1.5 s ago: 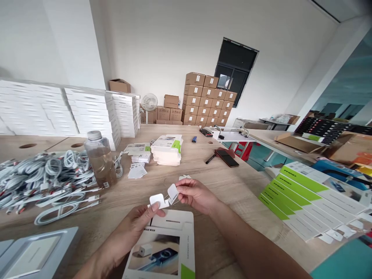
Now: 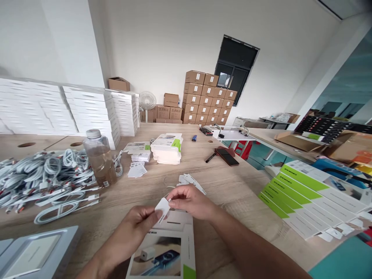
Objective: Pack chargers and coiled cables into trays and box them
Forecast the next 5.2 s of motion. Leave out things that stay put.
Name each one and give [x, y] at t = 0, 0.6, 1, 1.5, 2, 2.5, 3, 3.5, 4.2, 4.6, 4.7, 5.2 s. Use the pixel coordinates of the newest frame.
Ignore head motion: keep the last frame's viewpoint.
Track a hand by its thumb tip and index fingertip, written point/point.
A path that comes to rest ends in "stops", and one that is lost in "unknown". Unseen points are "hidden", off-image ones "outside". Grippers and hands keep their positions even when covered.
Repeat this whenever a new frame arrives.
white and green charger box: [163, 252] [163, 252] [163, 252] [163, 252] [163, 252] [163, 252] [164, 237] [146, 241] [148, 240] [147, 240] [148, 240] [155, 240]
white hang tab: [162, 208] [163, 218] [162, 216] [161, 214] [161, 211] [158, 201] [166, 187] [162, 197] [159, 203] [159, 202] [159, 202] [164, 206]
thin white backing strip: hidden hidden hidden hidden [169, 209] [166, 195] hidden hidden hidden hidden hidden hidden
left hand: [165, 214]/[159, 230] [165, 225]/[154, 241] [166, 222]/[157, 239] [166, 214]/[157, 236] [166, 212]/[157, 232] [165, 206]/[163, 221] [159, 205]/[156, 192] [150, 208]/[157, 196] [154, 207]/[160, 197] [156, 208]/[156, 203] [156, 208]/[155, 203] [159, 209]/[161, 201]
right hand: [168, 207]/[164, 202] [168, 211]/[166, 211] [167, 210]/[166, 210] [166, 206]/[168, 208] [175, 203]/[173, 204] [170, 197]/[167, 196] [175, 192]/[171, 192] [175, 199]/[168, 207] [177, 203]/[171, 212] [172, 200]/[166, 200] [171, 203]/[168, 187] [171, 207]/[168, 190]

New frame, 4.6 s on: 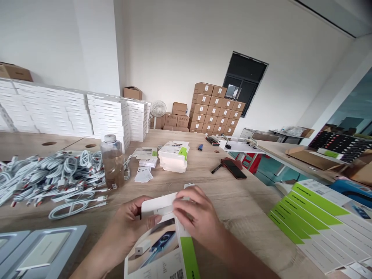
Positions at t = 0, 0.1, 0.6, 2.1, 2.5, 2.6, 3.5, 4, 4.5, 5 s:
white and green charger box: [160, 244] [160, 244] [166, 246] [162, 229] [170, 233] [170, 233] [170, 221] [171, 239] [170, 241] [179, 243]
white hang tab: [166, 210] [166, 210] [170, 214] hidden hidden hidden hidden hidden hidden [180, 204]
left hand: [163, 215]/[163, 211] [163, 215]/[162, 210] [166, 217]/[168, 208] [133, 202]/[167, 200] unknown
right hand: [179, 209]/[173, 208] [178, 212]/[175, 195] [178, 216]/[175, 198] [182, 196]/[185, 194] [176, 212]/[180, 208] [181, 205]/[182, 198] [180, 213]/[180, 178] [182, 197]/[178, 191] [181, 202]/[178, 204] [177, 209]/[179, 209]

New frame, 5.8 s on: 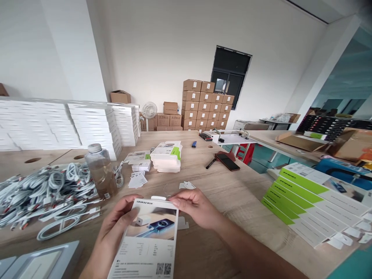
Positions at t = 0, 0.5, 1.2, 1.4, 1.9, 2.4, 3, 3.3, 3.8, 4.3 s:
white and green charger box: [148, 240] [158, 254] [150, 241] [151, 235] [164, 251] [160, 249] [154, 197] [163, 199] [167, 197] [172, 194]
white hang tab: [158, 198] [167, 211] [159, 196] [158, 191] [168, 217] [159, 222] [141, 207] [133, 200] hidden hidden
small white printed card: hidden hidden hidden hidden hidden [133, 181] [183, 183] [177, 192] hidden hidden
tray with charger and coiled cable: [41, 267] [41, 267] [41, 267] [41, 267] [41, 267] [41, 267] [41, 267] [41, 267] outside [96, 212]
left hand: [139, 205]/[140, 197] [146, 224]/[152, 212] [142, 208]/[144, 200] [141, 204]/[142, 193] [152, 226]/[156, 225] [146, 241]/[152, 230] [129, 203]/[131, 202] [141, 206]/[143, 204] unknown
right hand: [174, 204]/[168, 205] [168, 212]/[170, 225] [177, 195]/[169, 200] [172, 206]/[167, 197] [167, 192]/[166, 196] [134, 182]/[137, 186] [191, 183]/[186, 184] [179, 194]/[167, 188] outside [112, 212]/[113, 175]

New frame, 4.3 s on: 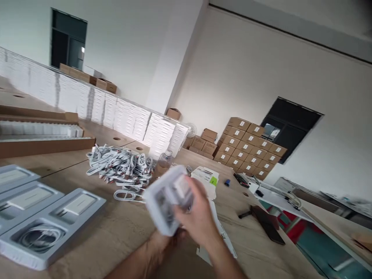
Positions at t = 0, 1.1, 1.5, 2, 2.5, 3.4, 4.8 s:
white and green charger box: [213, 221] [203, 211] [203, 241] [196, 251] [203, 258] [201, 261] [200, 228]
white hang tab: hidden [183, 224] hidden hidden hidden hidden [216, 266]
left hand: [182, 211]/[183, 209] [201, 223]/[196, 207] [199, 217]/[191, 200] [199, 220]/[198, 213] [205, 232]/[208, 230] [203, 235]/[207, 224] [194, 207]/[186, 199]
right hand: [178, 206]/[186, 179] [228, 219]/[233, 207] [222, 226]/[219, 208] [219, 223]/[213, 218] [219, 226]/[214, 232] [211, 240]/[210, 240] [218, 230]/[218, 209]

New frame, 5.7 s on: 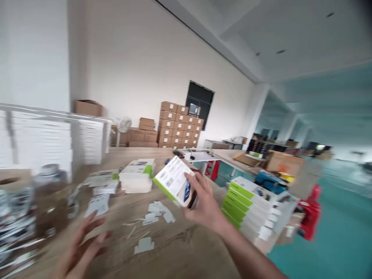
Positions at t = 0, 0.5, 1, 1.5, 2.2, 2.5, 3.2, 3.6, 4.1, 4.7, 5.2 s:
white and green charger box: [176, 182] [257, 183] [247, 184] stops
white and green charger box: hidden [138, 168] [138, 168] [135, 169] outside outside outside outside outside outside outside
right hand: [187, 207]/[188, 174] [265, 192]/[259, 180] [205, 178]/[202, 167] [139, 184]/[138, 174] [130, 237]/[123, 227] [133, 254]/[130, 250] [132, 271]/[131, 278] [134, 267]/[133, 275] [138, 271]/[133, 277] [149, 239]/[148, 228] [152, 251]/[150, 239]

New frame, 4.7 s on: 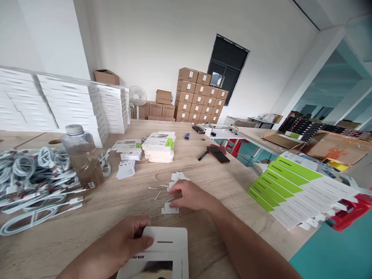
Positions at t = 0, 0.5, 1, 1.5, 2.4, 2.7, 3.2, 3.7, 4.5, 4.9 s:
white hang tab: [170, 208] [173, 208] [150, 210] [154, 212] [153, 222] [155, 216] [152, 212] [152, 202] [150, 206] [153, 210]
white and green charger box: [157, 260] [155, 259] [157, 259] [157, 259] [157, 259] [157, 259] [157, 259] [142, 248] stops
thin white backing strip: hidden hidden hidden hidden hidden [164, 198] [146, 196] hidden hidden hidden
left hand: [155, 236]/[151, 243] [153, 228]/[150, 237] [145, 205]/[150, 217] [153, 212]/[153, 226] [157, 222]/[154, 240] [155, 216]/[155, 231] [153, 211]/[152, 226] [145, 209]/[150, 202] [151, 209]/[152, 204] [153, 214]/[152, 209]
right hand: [173, 204]/[171, 194] [176, 214]/[173, 205] [160, 207]/[150, 211] [163, 197]/[155, 196] [156, 218]/[153, 225] [168, 192]/[163, 193] [159, 202]/[153, 198] [161, 201]/[155, 206] [161, 206]/[157, 185] [163, 211]/[157, 192]

